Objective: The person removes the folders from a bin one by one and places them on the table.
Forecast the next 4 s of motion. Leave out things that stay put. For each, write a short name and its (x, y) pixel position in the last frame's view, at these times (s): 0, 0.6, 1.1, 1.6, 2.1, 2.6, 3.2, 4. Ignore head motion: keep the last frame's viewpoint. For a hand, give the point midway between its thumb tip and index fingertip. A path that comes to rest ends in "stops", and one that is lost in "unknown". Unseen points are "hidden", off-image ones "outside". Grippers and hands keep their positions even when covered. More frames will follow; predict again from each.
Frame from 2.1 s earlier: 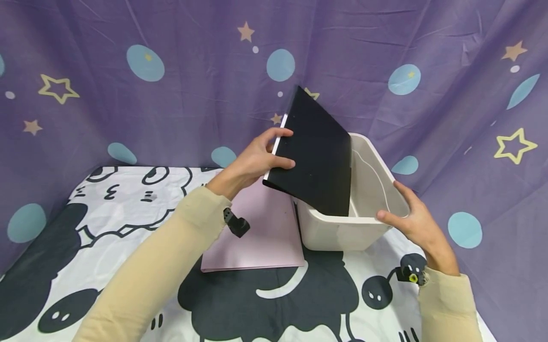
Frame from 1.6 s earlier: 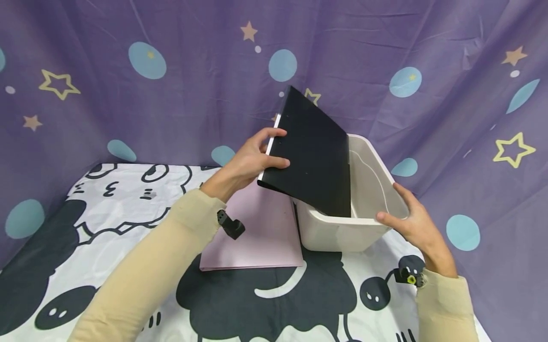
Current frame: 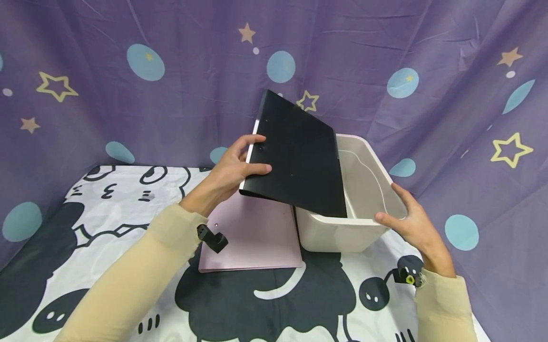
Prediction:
black folder: (296, 159) (291, 159) (283, 158) (277, 158) (271, 158) (266, 159) (259, 160) (248, 163)
left hand: (262, 155) (254, 155) (244, 154) (236, 155) (229, 156) (222, 155) (215, 159) (199, 163)

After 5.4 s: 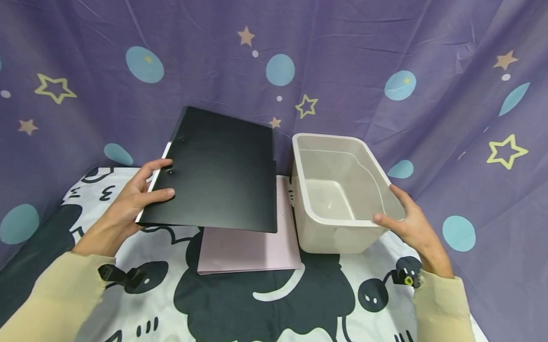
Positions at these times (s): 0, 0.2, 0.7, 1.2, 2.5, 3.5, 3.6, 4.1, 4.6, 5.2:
black folder: (221, 172) (215, 173) (206, 177) (198, 181) (178, 191) (169, 198) (167, 198) (162, 202) (160, 204) (156, 205)
left hand: (167, 176) (161, 177) (152, 181) (144, 185) (125, 195) (118, 201) (117, 201) (111, 205) (111, 207) (106, 208)

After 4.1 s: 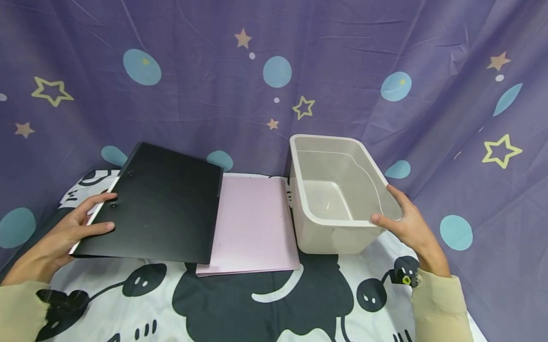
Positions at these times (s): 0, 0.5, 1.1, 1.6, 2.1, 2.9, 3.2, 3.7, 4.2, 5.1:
black folder: (160, 204) (157, 206) (154, 208) (148, 211) (144, 213) (144, 216) (145, 218) (145, 219) stops
left hand: (109, 207) (108, 209) (104, 211) (97, 214) (93, 216) (95, 217) (97, 219) (100, 221) (101, 222) (99, 228)

